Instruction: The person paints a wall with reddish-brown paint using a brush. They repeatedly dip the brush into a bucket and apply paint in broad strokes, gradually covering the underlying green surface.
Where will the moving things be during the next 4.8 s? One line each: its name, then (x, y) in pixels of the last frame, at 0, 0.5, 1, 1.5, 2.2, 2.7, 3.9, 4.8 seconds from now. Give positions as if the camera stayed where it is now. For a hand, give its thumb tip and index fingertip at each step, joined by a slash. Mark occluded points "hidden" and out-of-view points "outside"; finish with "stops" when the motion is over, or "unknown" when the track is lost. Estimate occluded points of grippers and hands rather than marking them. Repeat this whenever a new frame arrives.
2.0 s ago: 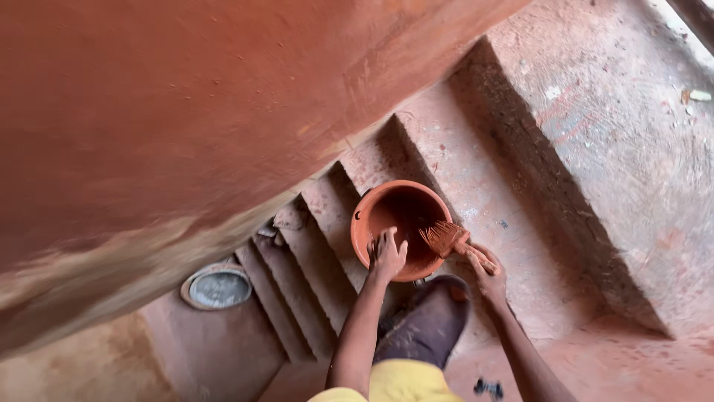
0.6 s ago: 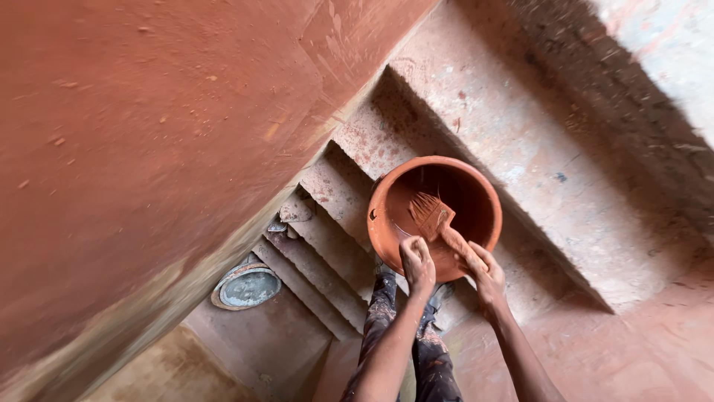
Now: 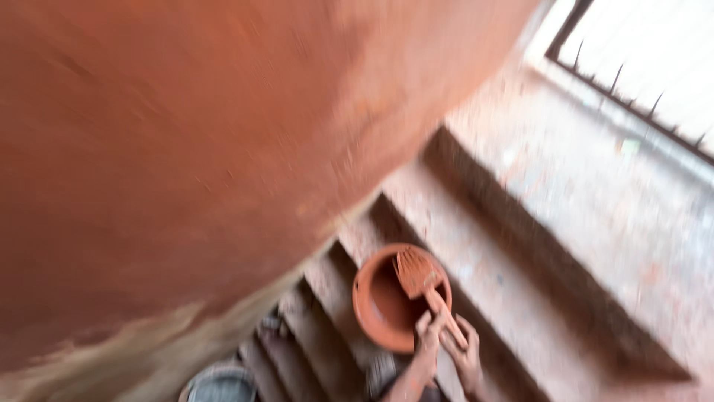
paint-covered flat paintbrush: (428, 290) (497, 223) (578, 21) hidden hidden hidden hidden outside
left hand: (444, 312)/(447, 317) (511, 256)/(500, 246) (447, 93)/(431, 85) unknown
right hand: (445, 335)/(459, 316) (489, 253)/(494, 244) (591, 75)/(585, 67) unknown

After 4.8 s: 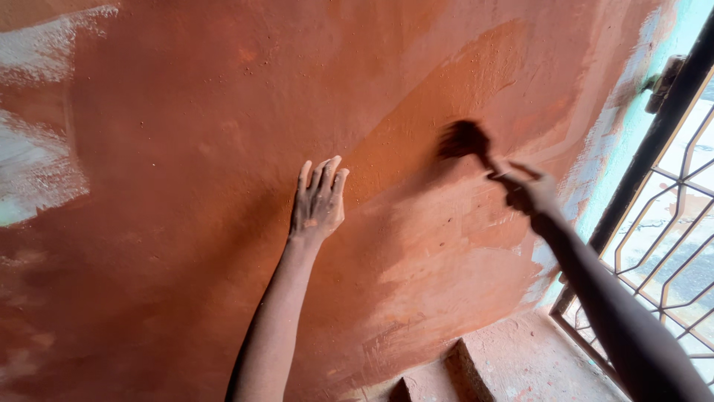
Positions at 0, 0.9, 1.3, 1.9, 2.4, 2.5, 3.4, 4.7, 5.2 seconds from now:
paint-covered flat paintbrush: (482, 154) (480, 178) (518, 172) (619, 123) (513, 180) (561, 134) (657, 84) (551, 90) (415, 174)
left hand: (335, 187)/(342, 169) (378, 187)/(387, 170) (399, 169)/(408, 156) (424, 164)/(435, 149) (446, 146)/(457, 131) (443, 149)/(456, 133) (423, 137)/(422, 96) (396, 136)/(398, 96) (362, 134)/(374, 98)
right hand: (503, 174)/(506, 161) (509, 197)/(507, 183) (512, 206)/(518, 191) (626, 148)/(635, 138) (557, 196)/(547, 185) (598, 156)/(594, 143) (644, 104)/(662, 87) (580, 107)/(581, 101) (446, 203)/(440, 183)

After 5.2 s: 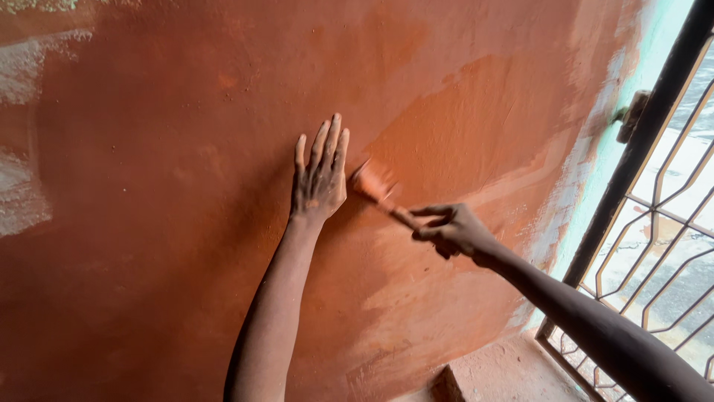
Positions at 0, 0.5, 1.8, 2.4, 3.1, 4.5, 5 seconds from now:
paint-covered flat paintbrush: (388, 203) (570, 69) (460, 196) (448, 210) (358, 243) (305, 274) (255, 274)
left hand: (332, 164)/(342, 128) (254, 204)/(254, 175) (311, 224)/(323, 205) (311, 263)/(316, 244) (351, 279)/(340, 255) (305, 329)/(314, 312) (291, 313)/(283, 300)
right hand: (420, 233)/(414, 211) (571, 89)/(583, 78) (464, 231)/(475, 211) (450, 241)/(460, 226) (370, 286)/(366, 269) (347, 287)/(347, 270) (319, 304)/(328, 272)

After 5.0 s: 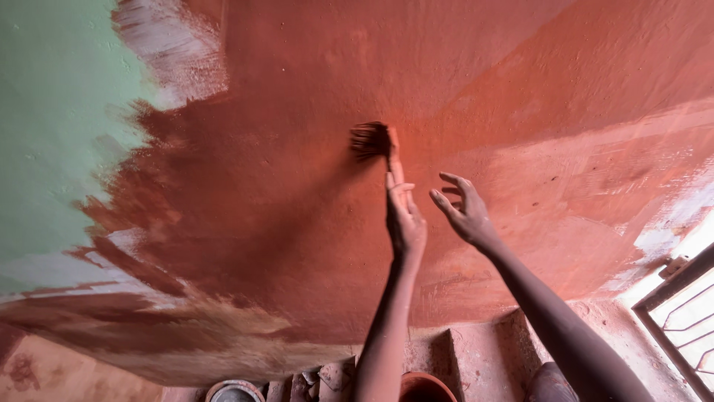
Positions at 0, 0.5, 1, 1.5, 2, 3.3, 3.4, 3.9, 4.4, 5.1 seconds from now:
paint-covered flat paintbrush: (392, 156) (424, 156) (559, 90) (646, 75) (493, 182) (666, 83) (571, 128) outside (511, 164) (515, 190)
left hand: (410, 195)/(407, 183) (418, 190)/(415, 170) (390, 167)/(390, 153) (414, 145)/(413, 131) (471, 137)/(475, 121) (488, 134)/(506, 115) (481, 130)/(501, 109) (417, 138)/(428, 116) (456, 149)/(470, 130) (511, 223)/(512, 228)
right hand: (434, 195)/(443, 177) (442, 195)/(438, 171) (547, 153)/(535, 139) (661, 119)/(646, 127) (536, 221)/(517, 207) (668, 144)/(663, 130) (607, 184)/(593, 171) outside (552, 209)/(542, 199) (520, 241)/(531, 215)

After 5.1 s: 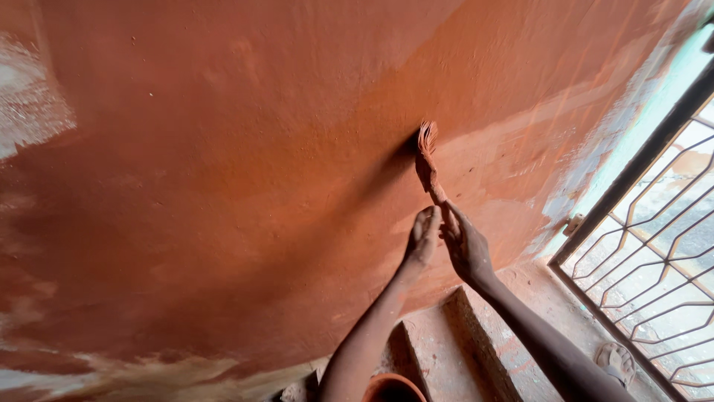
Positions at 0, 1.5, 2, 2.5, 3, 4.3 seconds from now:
paint-covered flat paintbrush: (428, 176) (365, 221) (378, 200) (394, 187) (401, 186) (458, 182)
left hand: (432, 210)/(434, 213) (348, 265)/(348, 252) (319, 248)/(311, 236) (328, 237)/(320, 225) (336, 241)/(326, 229) (349, 248)/(342, 237)
right hand: (444, 231)/(449, 201) (392, 241)/(389, 223) (388, 241)/(399, 212) (428, 234)/(426, 202) (429, 226)/(432, 201) (446, 217)/(464, 196)

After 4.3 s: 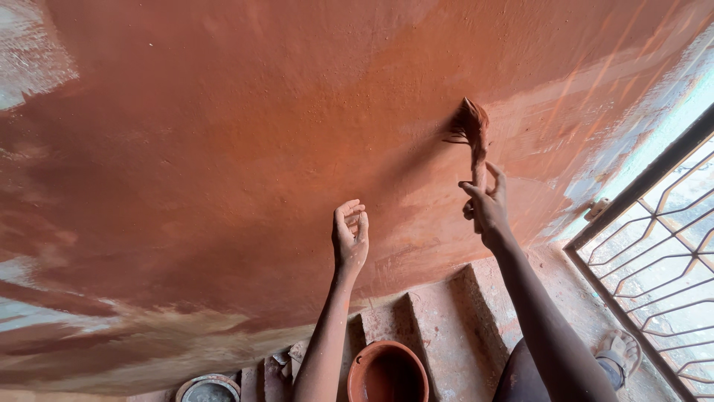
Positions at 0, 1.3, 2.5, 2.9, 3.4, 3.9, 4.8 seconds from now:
paint-covered flat paintbrush: (479, 151) (381, 139) (365, 153) (423, 84) (418, 77) (428, 70) (330, 187)
left hand: (363, 214)/(356, 202) (311, 158)/(292, 119) (300, 170)/(286, 92) (293, 165)/(285, 90) (286, 153)/(281, 84) (277, 131)/(284, 78) (276, 111)/(277, 75)
right hand: (463, 187)/(483, 167) (387, 186)/(400, 152) (399, 188)/(393, 153) (430, 134)/(448, 105) (408, 141)/(429, 99) (407, 135)/(427, 94) (351, 223)/(348, 190)

